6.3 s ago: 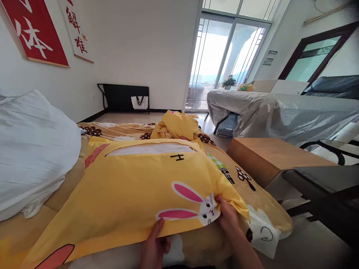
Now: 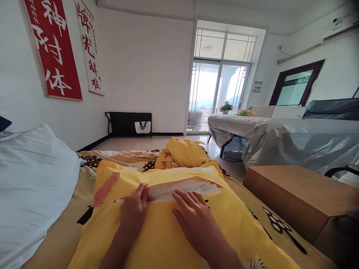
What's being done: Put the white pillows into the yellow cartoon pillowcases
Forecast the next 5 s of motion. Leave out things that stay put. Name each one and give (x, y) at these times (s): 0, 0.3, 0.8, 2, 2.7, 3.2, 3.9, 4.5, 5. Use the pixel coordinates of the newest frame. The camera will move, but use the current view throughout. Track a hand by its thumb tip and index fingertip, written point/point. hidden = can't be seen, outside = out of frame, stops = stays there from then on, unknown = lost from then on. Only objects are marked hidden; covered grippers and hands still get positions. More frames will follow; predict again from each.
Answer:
pillow in yellow rabbit pillowcase: (169, 233) (170, 232) (174, 231) (177, 234) stops
left hand: (148, 187)/(150, 188) (147, 191)/(151, 189) (150, 199)/(155, 196) (117, 215)/(121, 205) (119, 210)/(111, 220) (117, 213)/(111, 222) (120, 210)/(116, 224) (114, 212)/(112, 224) (112, 213)/(109, 222)
right hand: (176, 205)/(169, 195) (155, 205)/(154, 201) (160, 202)/(156, 194) (169, 202)/(165, 204) stops

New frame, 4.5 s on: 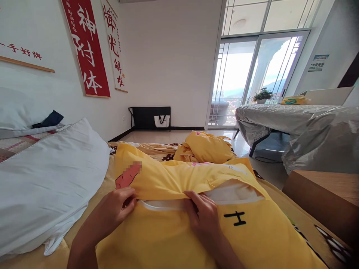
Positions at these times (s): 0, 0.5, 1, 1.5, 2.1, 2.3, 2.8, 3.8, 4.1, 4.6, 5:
pillow in yellow rabbit pillowcase: (195, 232) (195, 231) (195, 231) (196, 231) (195, 232) (194, 232) (188, 228) (183, 219) stops
left hand: (135, 198)/(133, 208) (134, 198)/(131, 205) (131, 213)/(126, 224) (144, 199)/(147, 196) (137, 195)/(139, 198) (136, 190)/(138, 196) (133, 188)/(134, 192) (134, 179)/(130, 186) (135, 179)/(129, 187) (132, 181)/(135, 184) (134, 184)/(134, 188)
right hand: (188, 198)/(182, 197) (188, 198)/(182, 198) (188, 198)/(182, 198) (189, 198)/(182, 197) (188, 197)/(181, 195) (187, 196)/(180, 194) (174, 207)/(167, 204) (135, 189)/(136, 188) (136, 186)/(137, 188) (139, 182)/(137, 186) (137, 181)/(136, 185)

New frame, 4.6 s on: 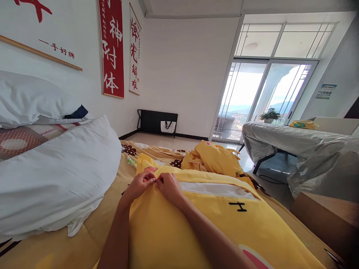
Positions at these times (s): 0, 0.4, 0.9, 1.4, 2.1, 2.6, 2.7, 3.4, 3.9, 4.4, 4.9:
pillow in yellow rabbit pillowcase: (202, 220) (203, 222) (203, 224) (204, 227) (204, 227) (204, 228) (204, 228) (205, 230) (207, 234) (209, 239) (207, 238)
left hand: (156, 179)/(156, 182) (158, 181)/(156, 185) (156, 183)/(153, 187) (155, 185)/(152, 188) (164, 186)/(164, 192) (165, 181)/(163, 187) (165, 179)/(163, 186) (166, 178)/(164, 185) (166, 179)/(162, 187) (166, 183)/(162, 191) (165, 181)/(160, 190)
right hand: (159, 181)/(157, 184) (159, 179)/(157, 183) (162, 181)/(161, 186) (172, 185)/(171, 191) (171, 189)/(171, 195) (172, 190)/(171, 196) (172, 190)/(171, 196) (173, 190)/(172, 196) (181, 193)/(180, 200) (189, 199)/(188, 207) (198, 201)/(197, 207)

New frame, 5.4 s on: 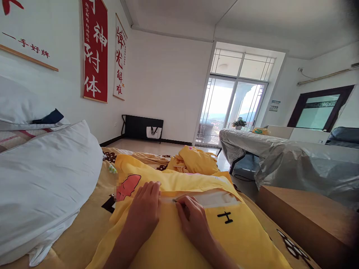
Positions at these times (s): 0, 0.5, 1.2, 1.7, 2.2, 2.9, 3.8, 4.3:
pillow in yellow rabbit pillowcase: (182, 231) (183, 233) (184, 228) (179, 230) (158, 221) (176, 213) (177, 214) (178, 216)
left hand: (157, 193)/(162, 188) (170, 200)/(174, 203) (167, 197)/(168, 203) (165, 189)/(161, 204) unknown
right hand: (178, 203)/(178, 210) (180, 207)/(176, 212) (185, 200)/(184, 207) (186, 204)/(181, 206) (163, 209)/(157, 209) (185, 203)/(183, 205) (188, 208)/(185, 213) (190, 208)/(190, 213)

